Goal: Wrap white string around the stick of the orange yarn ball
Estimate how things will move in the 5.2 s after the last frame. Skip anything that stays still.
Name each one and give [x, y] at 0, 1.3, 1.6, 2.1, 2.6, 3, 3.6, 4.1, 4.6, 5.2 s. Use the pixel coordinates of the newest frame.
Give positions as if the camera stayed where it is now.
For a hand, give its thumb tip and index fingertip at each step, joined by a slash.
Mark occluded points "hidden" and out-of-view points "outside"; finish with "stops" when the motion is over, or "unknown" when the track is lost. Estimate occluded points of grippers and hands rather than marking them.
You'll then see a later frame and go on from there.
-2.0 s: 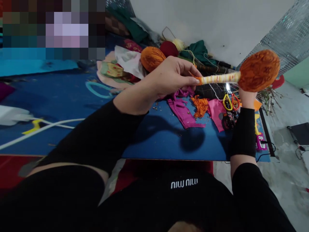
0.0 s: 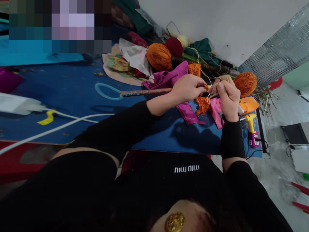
stick with orange ball and blue loop: [212, 88] [211, 77] [200, 82] [220, 76] [220, 77] [222, 81] [216, 69] [214, 82] [212, 88] [212, 88]
white string: [214, 93] [221, 81] [223, 80] [206, 89] [211, 90] [206, 92] [205, 87] [216, 83] [217, 79] [217, 78]
left hand: [203, 90]/[207, 89] [195, 79]/[198, 74] [181, 77]/[189, 75] [201, 82]/[204, 80] [202, 84]/[208, 80] [203, 87]/[206, 85] [198, 80]/[201, 77] [199, 85]/[202, 81] [200, 88]/[207, 83] [201, 87]/[205, 88]
right hand: [219, 82]/[212, 94] [231, 79]/[226, 89] [248, 79]/[244, 86] [211, 85]/[208, 84] [219, 92]/[208, 100] [206, 97]/[202, 106] [207, 93]/[204, 99] [222, 84]/[216, 95] [222, 80]/[213, 87] [223, 80]/[214, 87]

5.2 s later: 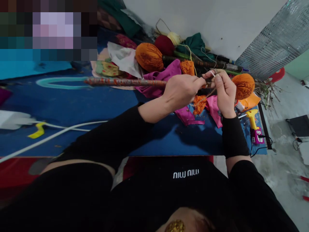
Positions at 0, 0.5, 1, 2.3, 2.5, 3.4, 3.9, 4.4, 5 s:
stick with orange ball and blue loop: [209, 85] [201, 74] [213, 70] [215, 75] [214, 77] [209, 85] [205, 65] [213, 73] [218, 69]
white string: [212, 74] [228, 73] hidden [205, 86] [208, 82] [211, 77] [217, 73] [216, 83] [210, 84]
left hand: [196, 85]/[201, 85] [181, 73]/[188, 71] [197, 76]/[196, 76] [196, 82]/[200, 80] unknown
right hand: [217, 75]/[209, 84] [249, 72]/[248, 74] unknown

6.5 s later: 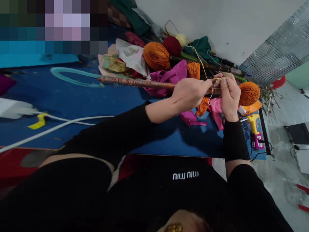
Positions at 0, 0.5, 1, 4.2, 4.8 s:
stick with orange ball and blue loop: [211, 90] [211, 90] [214, 84] outside [221, 42]
white string: [215, 79] [216, 80] [238, 87] hidden [201, 82]
left hand: [202, 90]/[209, 86] [204, 90]/[209, 88] [198, 85]/[202, 86] [175, 24]/[174, 15] [194, 61]/[197, 54]
right hand: [223, 78]/[212, 86] [223, 77]/[213, 85] [246, 85]/[246, 95] unknown

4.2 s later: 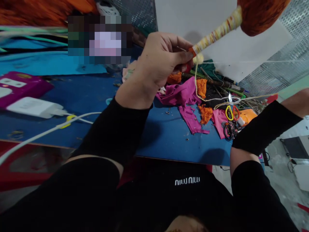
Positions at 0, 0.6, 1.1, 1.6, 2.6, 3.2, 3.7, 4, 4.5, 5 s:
stick with orange ball and blue loop: [215, 35] [226, 69] [225, 75] [225, 81] [218, 90] [214, 96] [214, 99] [215, 99] [216, 91] [227, 90]
white string: hidden [209, 96] [214, 91] [218, 94] [218, 96] [219, 93] [220, 91] [220, 91] [236, 94] [228, 94]
left hand: [194, 56]/[196, 52] [204, 80]/[208, 76] [207, 86]/[210, 83] [209, 90]/[211, 85] [205, 93]/[208, 92] [202, 96]/[204, 92] [206, 98]/[211, 95] [206, 98]/[208, 98] [200, 89]/[205, 89] [212, 93]/[212, 92]

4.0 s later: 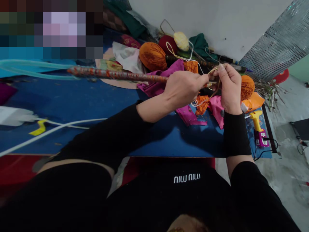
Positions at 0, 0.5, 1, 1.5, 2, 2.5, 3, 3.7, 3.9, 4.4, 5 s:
stick with orange ball and blue loop: [210, 83] [209, 73] [222, 67] [218, 54] [220, 62] [221, 68] [209, 78] [207, 83] [208, 84] [212, 71] [218, 63]
white string: [213, 70] [235, 73] [223, 72] [204, 71] [203, 81] [203, 83] [209, 76] [210, 71] [211, 72] [238, 72] [213, 81]
left hand: [199, 84]/[203, 83] [189, 72]/[195, 71] [202, 74]/[203, 73] [196, 68]/[202, 67] [199, 76]/[203, 73] [200, 79]/[204, 78] [198, 82]/[202, 79] [200, 86]/[203, 77] [203, 85]/[206, 80] [195, 73]/[198, 73] [197, 74]/[198, 72]
right hand: [223, 58]/[215, 75] [253, 68]/[256, 64] unknown

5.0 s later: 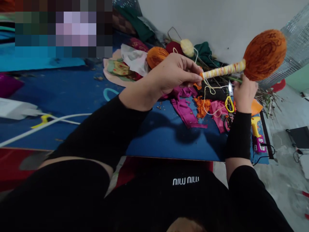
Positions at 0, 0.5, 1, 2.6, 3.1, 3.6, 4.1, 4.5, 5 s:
stick with orange ball and blue loop: [221, 71] [220, 63] [223, 71] [211, 86] [208, 86] [210, 74] [221, 76] [223, 67] [222, 68]
white string: [215, 87] [211, 78] [208, 86] [213, 74] [214, 76] [239, 78] [218, 86] [205, 91] [205, 86]
left hand: [201, 80]/[202, 78] [201, 76]/[204, 74] [205, 81]/[207, 76] [200, 87]/[207, 82] [202, 88]/[207, 83] [189, 74]/[195, 70] [198, 82]/[203, 79] [203, 76]/[205, 75] [202, 80]/[208, 77]
right hand: [231, 76]/[234, 79] [221, 81]/[210, 89] [223, 82]/[204, 85] [220, 73]/[213, 86] [220, 72]/[214, 87] [257, 74]/[255, 82] unknown

